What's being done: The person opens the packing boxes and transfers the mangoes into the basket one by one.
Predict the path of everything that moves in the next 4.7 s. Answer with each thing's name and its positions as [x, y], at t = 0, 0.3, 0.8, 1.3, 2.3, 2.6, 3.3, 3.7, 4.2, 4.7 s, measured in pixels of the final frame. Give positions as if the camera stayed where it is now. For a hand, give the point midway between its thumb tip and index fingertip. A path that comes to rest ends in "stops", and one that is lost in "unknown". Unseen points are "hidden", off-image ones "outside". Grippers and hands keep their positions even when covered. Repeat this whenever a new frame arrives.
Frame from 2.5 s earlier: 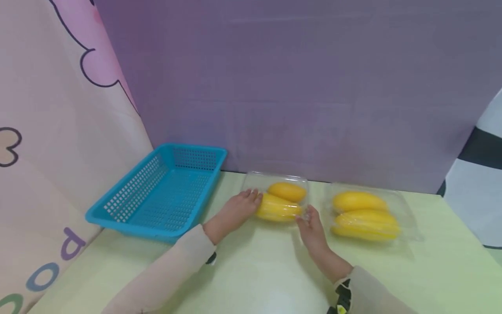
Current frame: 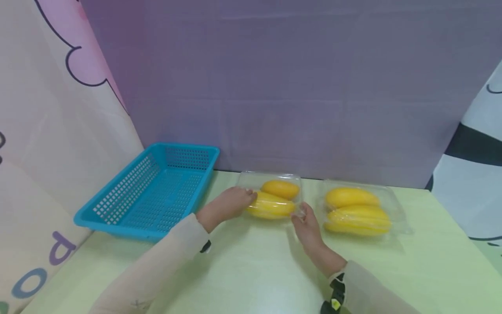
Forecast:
left hand: [252, 200] [252, 200] [272, 205] [282, 206] [285, 203] stops

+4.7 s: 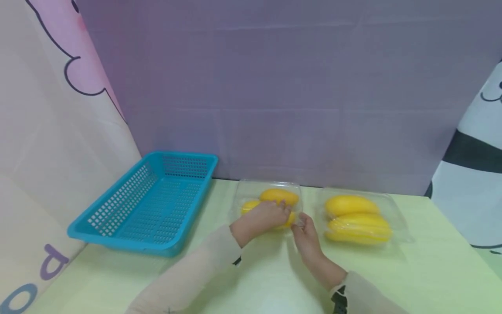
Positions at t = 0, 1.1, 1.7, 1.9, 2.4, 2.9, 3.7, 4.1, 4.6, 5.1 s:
left hand: [286, 212] [288, 213] [288, 217] [288, 217] [286, 216] [287, 209] [288, 203] [285, 195] [279, 184] [272, 173]

